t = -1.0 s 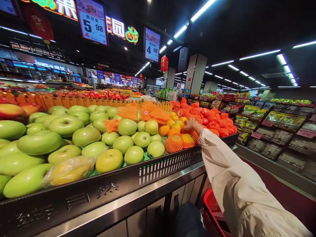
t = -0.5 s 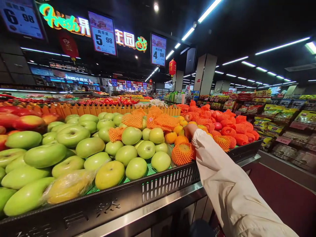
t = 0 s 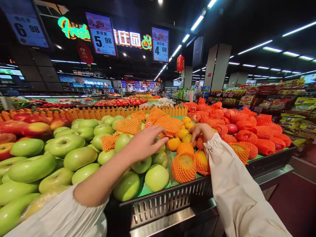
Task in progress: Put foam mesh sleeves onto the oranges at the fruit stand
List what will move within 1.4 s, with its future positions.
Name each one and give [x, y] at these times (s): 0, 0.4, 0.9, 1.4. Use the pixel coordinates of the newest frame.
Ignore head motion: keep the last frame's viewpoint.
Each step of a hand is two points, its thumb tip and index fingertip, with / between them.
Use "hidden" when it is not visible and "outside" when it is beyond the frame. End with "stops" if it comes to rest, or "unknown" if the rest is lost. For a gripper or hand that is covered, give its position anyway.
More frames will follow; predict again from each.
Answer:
orange foam mesh sleeve: [168, 126] [171, 126] [163, 112] [165, 112]
small yellow-orange citrus fruit: [188, 139] [184, 135] [166, 118] [155, 134]
left hand: [166, 143]/[166, 143] [166, 131]/[162, 125] [154, 125]/[152, 114] [155, 122]/[158, 119]

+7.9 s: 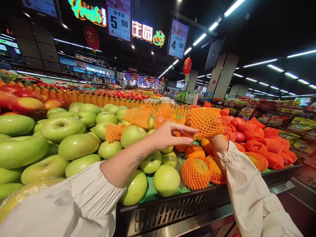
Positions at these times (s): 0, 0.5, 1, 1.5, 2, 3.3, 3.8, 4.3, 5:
orange foam mesh sleeve: hidden [201, 124] [192, 134] [188, 130] [185, 128] [187, 132] hidden hidden hidden
small yellow-orange citrus fruit: hidden hidden [193, 135] [191, 131] [187, 128] [189, 131] hidden hidden hidden
left hand: [193, 142]/[199, 133] [187, 127]/[185, 128] [187, 125]/[181, 124] [182, 136]/[189, 117] [183, 139]/[181, 115] [186, 134]/[191, 129] [186, 146]/[182, 144] [185, 145]/[181, 138] [177, 126]/[168, 100]

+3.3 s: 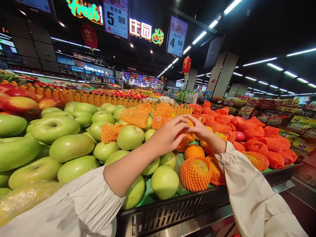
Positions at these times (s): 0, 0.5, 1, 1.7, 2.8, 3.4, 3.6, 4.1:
orange foam mesh sleeve: hidden [181, 135] [182, 131] [176, 133] [173, 128] [173, 124] [175, 124] [174, 120]
small yellow-orange citrus fruit: hidden hidden [182, 144] [182, 144] [179, 144] [181, 140] [187, 127] [194, 116]
left hand: [184, 134]/[190, 129] [185, 146]/[180, 144] [183, 146]/[180, 138] [175, 126]/[166, 99] [168, 126]/[165, 124] [166, 126]/[165, 124] [167, 127]/[164, 126] [165, 123]/[165, 127]

